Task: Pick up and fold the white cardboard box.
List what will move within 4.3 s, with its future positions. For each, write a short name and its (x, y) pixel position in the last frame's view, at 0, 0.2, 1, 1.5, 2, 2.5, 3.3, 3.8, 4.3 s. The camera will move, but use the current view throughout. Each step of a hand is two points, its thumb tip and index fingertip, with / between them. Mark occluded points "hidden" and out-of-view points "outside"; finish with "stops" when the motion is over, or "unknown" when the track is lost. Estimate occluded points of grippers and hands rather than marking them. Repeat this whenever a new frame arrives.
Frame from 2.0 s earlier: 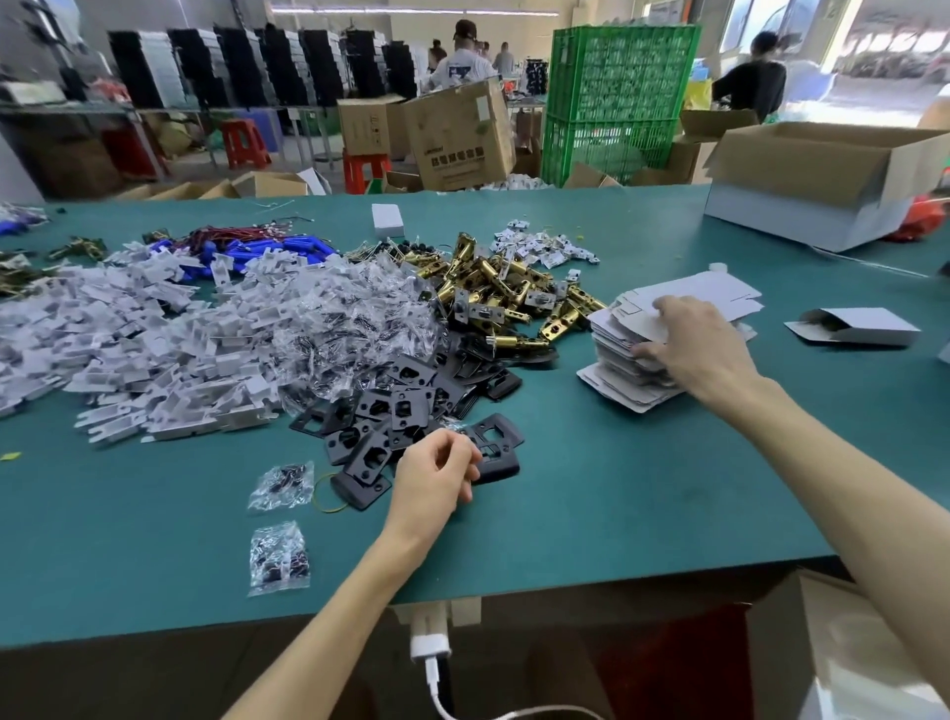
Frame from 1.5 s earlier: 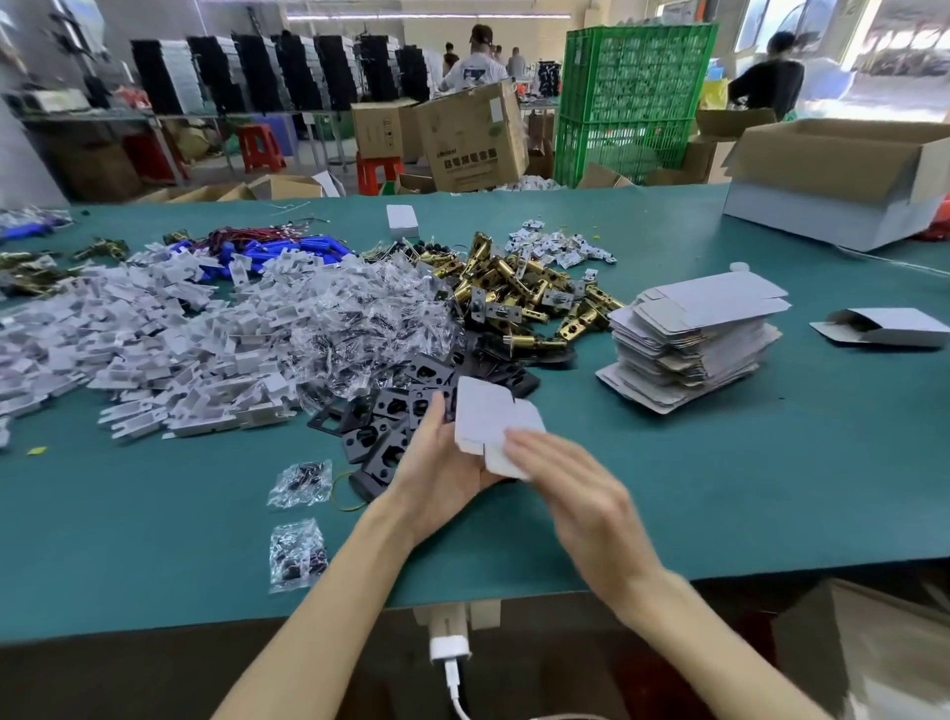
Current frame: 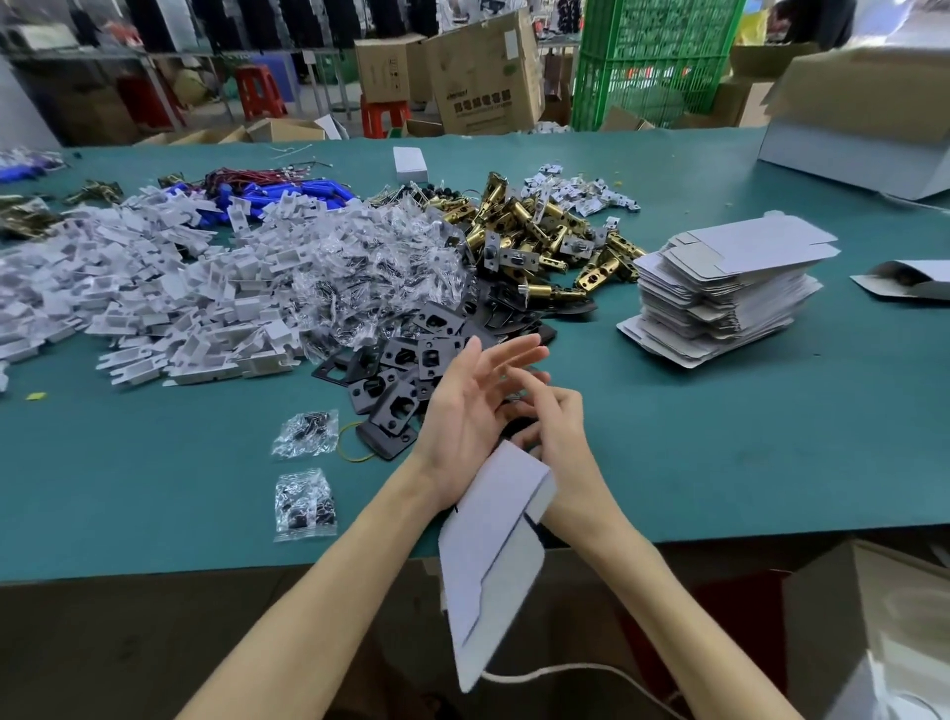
white cardboard box: hidden (518, 486) (465, 359) (456, 361) (466, 379) (504, 363) (518, 381) stops
left hand: (476, 341)/(532, 345) (453, 332)/(501, 322) (452, 325)/(493, 325) (462, 330)/(493, 321) (474, 333)/(514, 339) (510, 351)/(528, 351) (510, 374)/(529, 373) (504, 370)/(514, 355) (501, 358)/(512, 373)

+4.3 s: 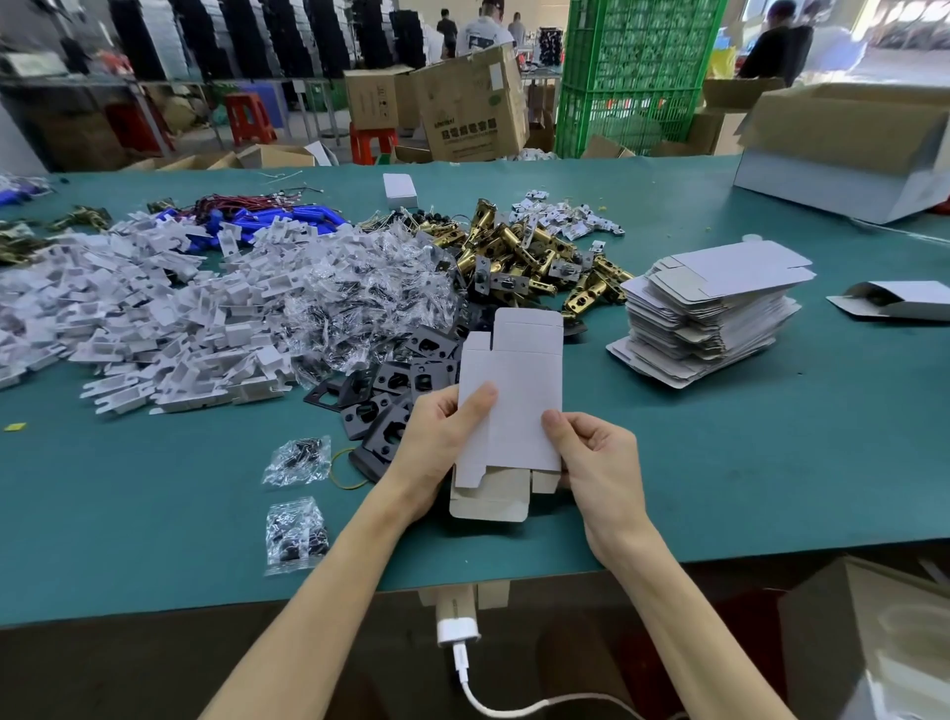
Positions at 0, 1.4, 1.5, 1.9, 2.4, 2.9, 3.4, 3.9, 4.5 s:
white cardboard box: (509, 410) (526, 399) (525, 392) (533, 385) (513, 402) (513, 416) (501, 451) (527, 487) (471, 370)
left hand: (496, 381)/(506, 396) (502, 406)/(510, 403) (502, 399)/(508, 396) (500, 394)/(501, 380) (490, 384)/(500, 364) (504, 389)/(499, 346) (495, 391)/(503, 390) (509, 405)/(513, 398) (408, 358)/(409, 338)
right hand: (547, 410)/(531, 424) (570, 400)/(554, 408) (565, 406)/(555, 409) (566, 397)/(565, 383) (538, 409)/(559, 359) (544, 405)/(561, 366) (549, 405)/(541, 411) (557, 403)/(552, 395) (555, 409)/(521, 417)

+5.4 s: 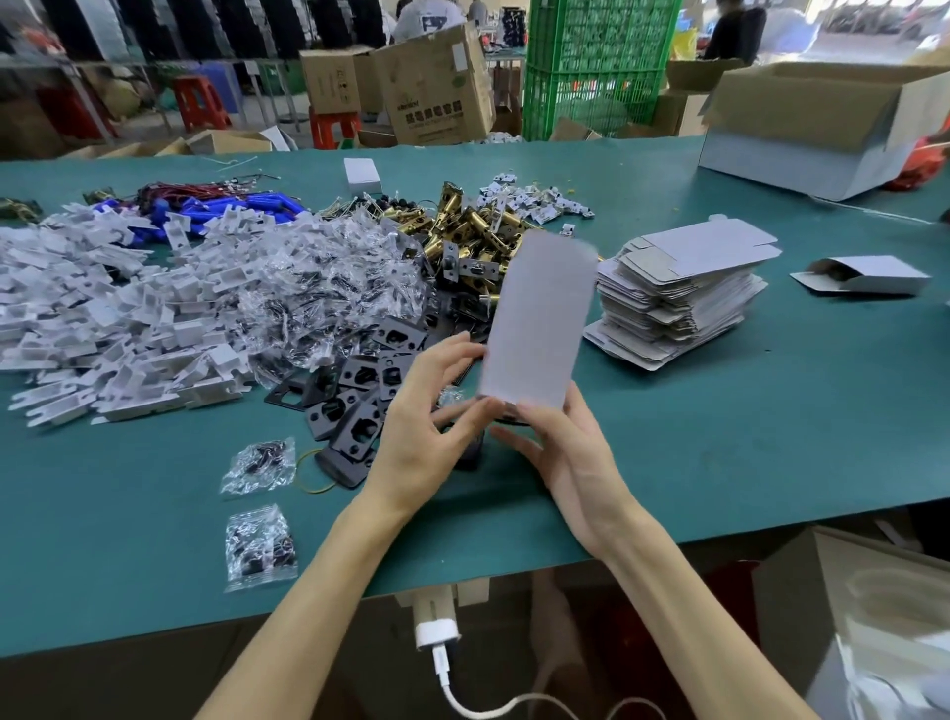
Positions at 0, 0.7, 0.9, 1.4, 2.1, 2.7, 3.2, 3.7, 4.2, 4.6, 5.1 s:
white cardboard box: (536, 324) (539, 362) (543, 367) (543, 370) (552, 367) (560, 367) (546, 375) (542, 371) (543, 368) (544, 370) (525, 353)
left hand: (507, 397)/(486, 348) (470, 382)/(480, 374) (465, 376)/(477, 353) (460, 373)/(469, 338) (459, 380)/(484, 353) (466, 386)/(464, 338) (445, 368)/(456, 361) (458, 371)/(458, 346) (456, 375)/(458, 350) (464, 386)/(465, 355) (454, 383)/(467, 363)
right hand: (517, 402)/(513, 372) (531, 389)/(517, 385) (514, 396)/(510, 387) (500, 404)/(509, 396) (503, 400)/(499, 404) (503, 403)/(499, 408) (484, 421)/(487, 424) (483, 419)/(487, 417) (482, 418)/(483, 427) (484, 418)/(484, 423) (490, 407)/(500, 390)

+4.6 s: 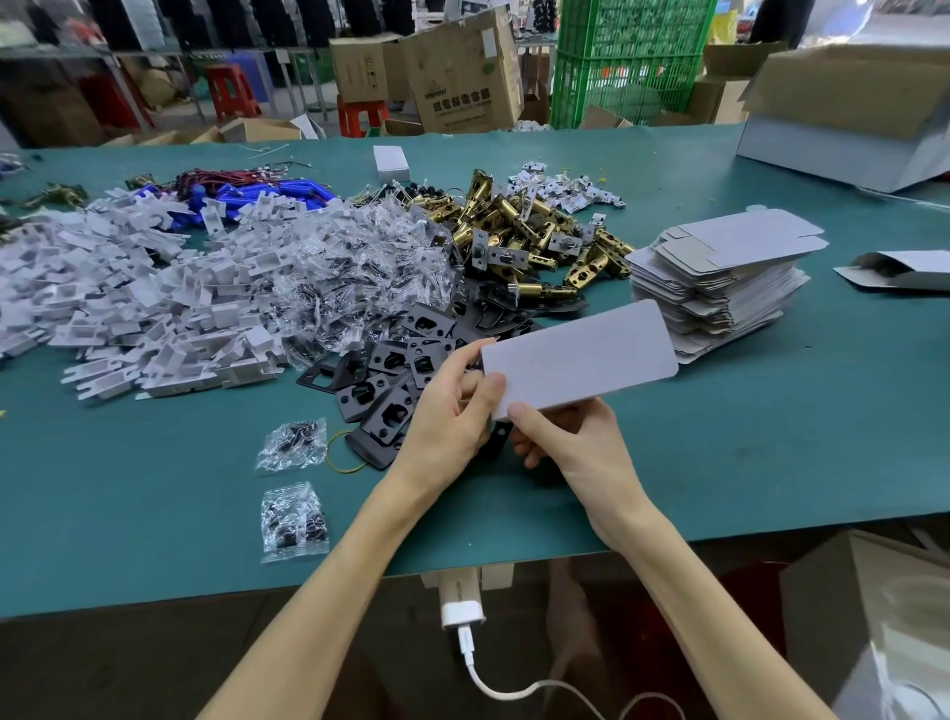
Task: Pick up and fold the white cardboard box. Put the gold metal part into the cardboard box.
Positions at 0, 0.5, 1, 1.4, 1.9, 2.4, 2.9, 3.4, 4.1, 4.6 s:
white cardboard box: (576, 359) (557, 341) (566, 365) (505, 372) (471, 355) (469, 354) (479, 360) (487, 371) (502, 412) (450, 354)
gold metal latch: (542, 290) (542, 290) (542, 290) (542, 290) (542, 290) (532, 285) (529, 195) (496, 296) hidden hidden
left hand: (493, 372)/(495, 342) (484, 369)/(497, 350) (521, 363)/(516, 335) (493, 350)/(526, 364) (458, 319)/(488, 343) (438, 310)/(485, 336) (456, 331)/(494, 350) (451, 336)/(503, 345) (506, 427)/(535, 390) (458, 351)/(480, 329)
right hand: (514, 405)/(514, 410) (522, 394)/(531, 378) (521, 398)/(544, 380) (466, 431)/(509, 386) (551, 285)/(555, 270) (549, 277)/(560, 288) (551, 171)/(552, 156) (494, 290)/(488, 283) (483, 311)/(475, 326) (519, 408)/(527, 388)

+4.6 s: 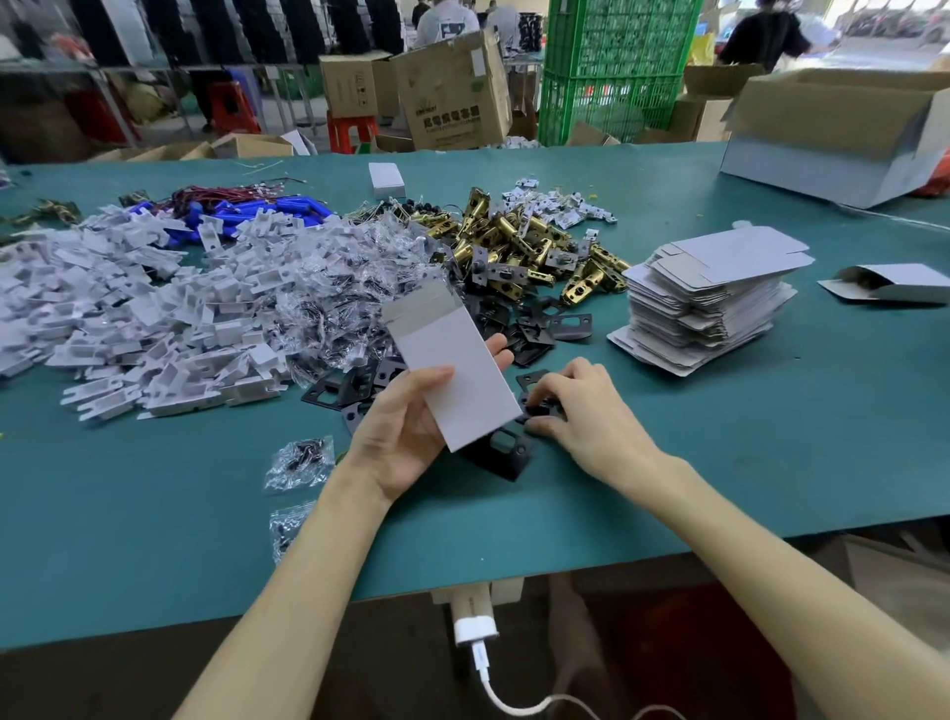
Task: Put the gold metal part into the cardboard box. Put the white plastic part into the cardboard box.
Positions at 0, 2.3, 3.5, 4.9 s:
white cardboard box: (457, 371) (503, 439) (501, 424) (489, 402)
left hand: (466, 368)/(485, 346) (494, 436)/(499, 412) (507, 429)/(533, 396) (496, 405)/(518, 376)
right hand: (524, 422)/(531, 402) (348, 330)/(333, 322) (508, 327)/(478, 334) (561, 265)/(559, 253)

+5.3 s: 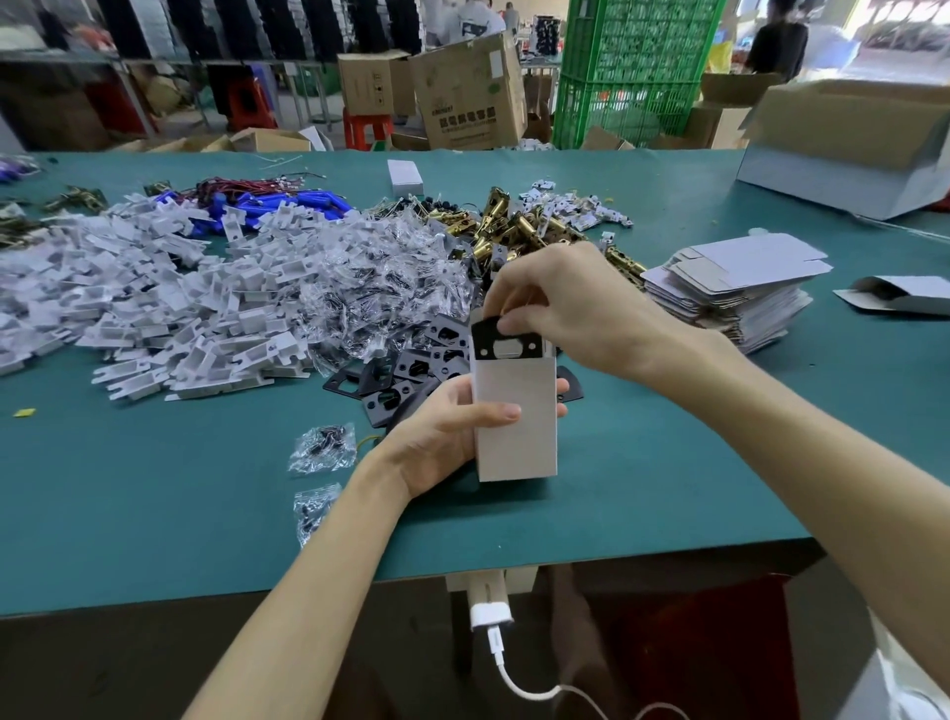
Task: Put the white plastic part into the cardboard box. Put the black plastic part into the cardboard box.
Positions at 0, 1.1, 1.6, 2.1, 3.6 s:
white cardboard box: (515, 411) (520, 408) (498, 376) (510, 377) (524, 402)
left hand: (522, 411)/(545, 381) (524, 412)/(544, 380) (503, 374)/(520, 352) (514, 377)/(528, 370) (508, 367)/(514, 358)
right hand: (505, 321)/(488, 317) (513, 314)/(511, 334) (530, 321)/(522, 332) (531, 342)/(520, 344) (546, 362)/(540, 354)

